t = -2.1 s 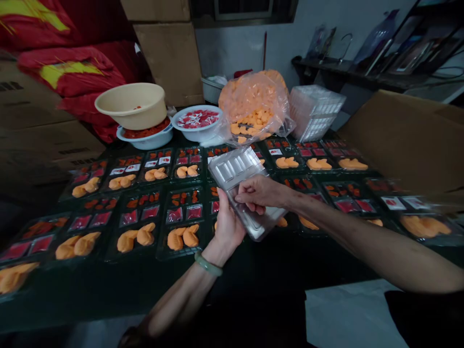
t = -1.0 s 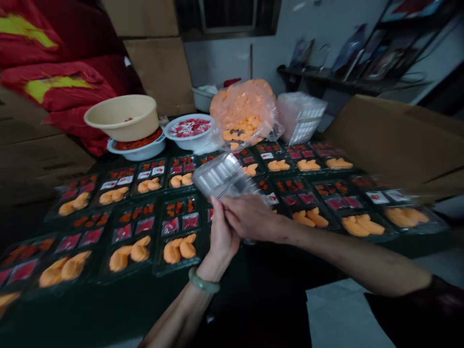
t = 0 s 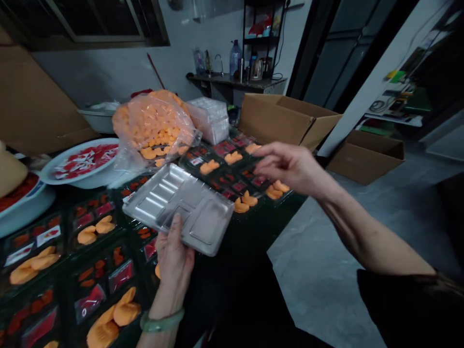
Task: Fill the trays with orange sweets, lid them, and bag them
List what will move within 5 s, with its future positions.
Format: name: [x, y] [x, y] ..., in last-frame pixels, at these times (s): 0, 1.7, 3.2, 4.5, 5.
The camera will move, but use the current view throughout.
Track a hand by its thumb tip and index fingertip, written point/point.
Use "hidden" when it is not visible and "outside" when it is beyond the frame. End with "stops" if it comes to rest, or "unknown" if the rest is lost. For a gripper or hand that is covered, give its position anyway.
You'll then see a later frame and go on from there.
stack of clear plastic lids: [180, 208] hidden [183, 227] [168, 209] [132, 222]
clear plastic lid: [243, 172] [267, 181] stops
clear plastic lid: hidden hidden hidden [158, 208] [231, 140]
right hand: [260, 173]/[251, 158] [247, 175]/[250, 164] [169, 258]/[189, 249] [186, 265]/[156, 240] [239, 134]/[240, 135]

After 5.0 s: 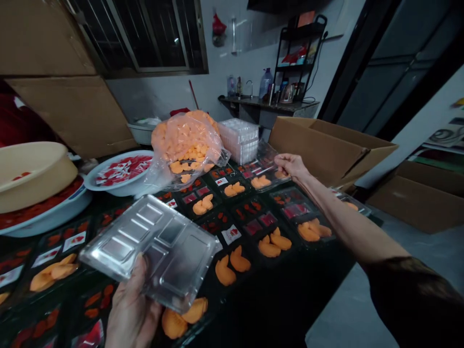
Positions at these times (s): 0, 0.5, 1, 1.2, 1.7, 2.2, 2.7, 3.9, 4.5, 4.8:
stack of clear plastic lids: [151, 251] [162, 258] [217, 266] [209, 285] [202, 321] [201, 312] [206, 298] [194, 277] [186, 274] [191, 272]
clear plastic lid: [262, 164] [271, 166] [280, 169] stops
clear plastic lid: hidden hidden hidden hidden hidden [145, 252] [148, 231] [254, 172] [255, 176] [254, 176]
clear plastic lid: hidden hidden [167, 221] [151, 241] [116, 288] [120, 277] [130, 252] [149, 226] [135, 236] [140, 231]
left hand: [148, 256]/[149, 249] [152, 260]/[150, 254] [190, 250]/[194, 236] [187, 266]/[194, 252] [174, 294]/[182, 277] [173, 290]/[180, 277] [156, 290]/[174, 283] [171, 260]/[166, 260] [151, 272]/[149, 271] [162, 265]/[156, 265]

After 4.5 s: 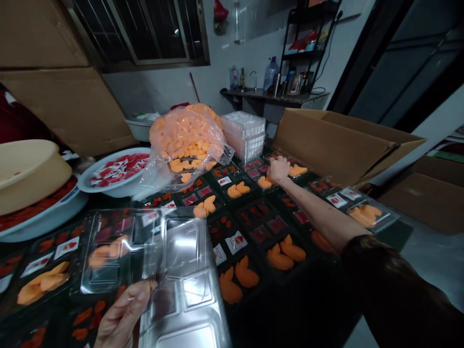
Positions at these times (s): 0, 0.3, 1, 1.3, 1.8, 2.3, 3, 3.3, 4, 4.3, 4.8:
stack of clear plastic lids: [185, 290] [190, 290] outside outside outside [151, 333] [145, 323] [138, 342] outside outside outside
clear plastic lid: [123, 249] [126, 245] [126, 273] [152, 243] [235, 183] stops
left hand: [143, 290]/[143, 286] [155, 285]/[149, 281] [148, 317]/[154, 312] [136, 340]/[147, 319] [102, 344]/[103, 320] [118, 315]/[114, 305] [105, 322]/[104, 305] [75, 334]/[95, 320] outside outside outside
right hand: [267, 167]/[268, 161] [249, 175]/[252, 168] outside/[140, 307] [176, 267]/[167, 252] [238, 177]/[242, 177] [238, 176]/[241, 170] [218, 186]/[232, 177] [218, 181]/[231, 171] outside outside outside

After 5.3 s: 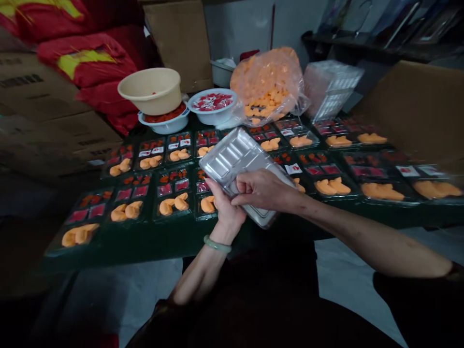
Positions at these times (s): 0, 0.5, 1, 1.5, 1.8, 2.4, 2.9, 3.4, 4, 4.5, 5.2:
stack of clear plastic lids: [245, 176] [246, 179] [239, 178] [245, 170] [231, 172] [231, 179] [232, 181] [232, 184] [232, 181] [252, 176] [219, 187]
clear plastic lid: hidden hidden hidden [238, 161] [359, 129] [326, 174] [323, 173] [324, 174] [329, 173] stops
left hand: [206, 179]/[229, 165] [208, 179]/[234, 166] [205, 179]/[229, 173] [236, 176]/[239, 177] [223, 171]/[220, 165] [218, 174]/[221, 170] [216, 175]/[221, 174] [214, 176]/[220, 173] [211, 172]/[217, 167] [208, 171]/[234, 168] [180, 186]/[213, 176]
right hand: [232, 201]/[246, 194] [238, 199]/[248, 199] [235, 192]/[235, 197] [256, 202]/[242, 190] [374, 147]/[383, 119] [347, 166]/[346, 158] [346, 162]/[342, 157] [327, 161]/[336, 152] [319, 184]/[313, 163] [310, 157]/[308, 151] [209, 207]/[224, 205]

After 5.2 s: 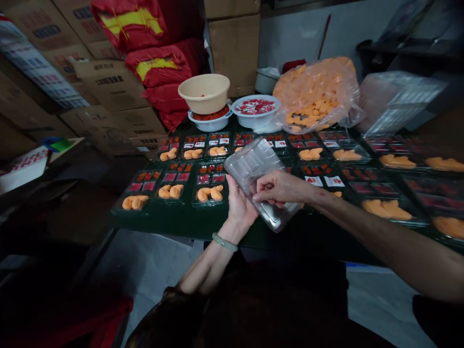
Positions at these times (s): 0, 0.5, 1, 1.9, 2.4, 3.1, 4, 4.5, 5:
stack of clear plastic lids: [262, 182] [249, 177] [244, 177] [237, 178] [246, 189] [267, 191] [263, 187] [250, 187] [241, 185]
clear plastic lid: hidden [242, 172] [259, 171] [325, 187] [324, 183] [329, 189] stops
left hand: [227, 174]/[258, 171] [222, 180]/[240, 174] unknown
right hand: [252, 197]/[265, 199] [245, 195]/[246, 201] [262, 208]/[250, 192] [341, 181]/[347, 172] [306, 181]/[311, 170] [253, 206]/[267, 207] [253, 202]/[250, 204] unknown

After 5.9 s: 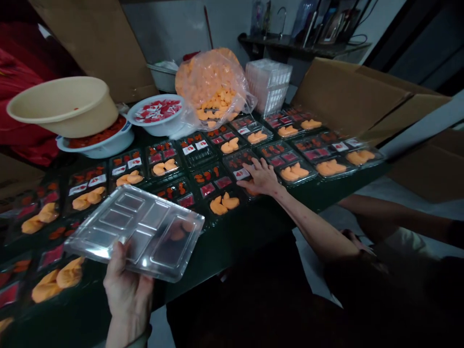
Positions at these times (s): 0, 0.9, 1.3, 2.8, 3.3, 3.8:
stack of clear plastic lids: [138, 232] [168, 260] [185, 262] hidden [112, 300] [118, 299]
clear plastic lid: hidden hidden hidden [153, 317] [207, 181] [219, 192]
left hand: [123, 238]/[132, 229] [139, 268]/[148, 253] [124, 290]/[164, 253] unknown
right hand: [238, 183]/[244, 165] [236, 183]/[244, 167] [241, 177]/[243, 167] outside [215, 181]/[218, 158] [226, 182]/[230, 174]

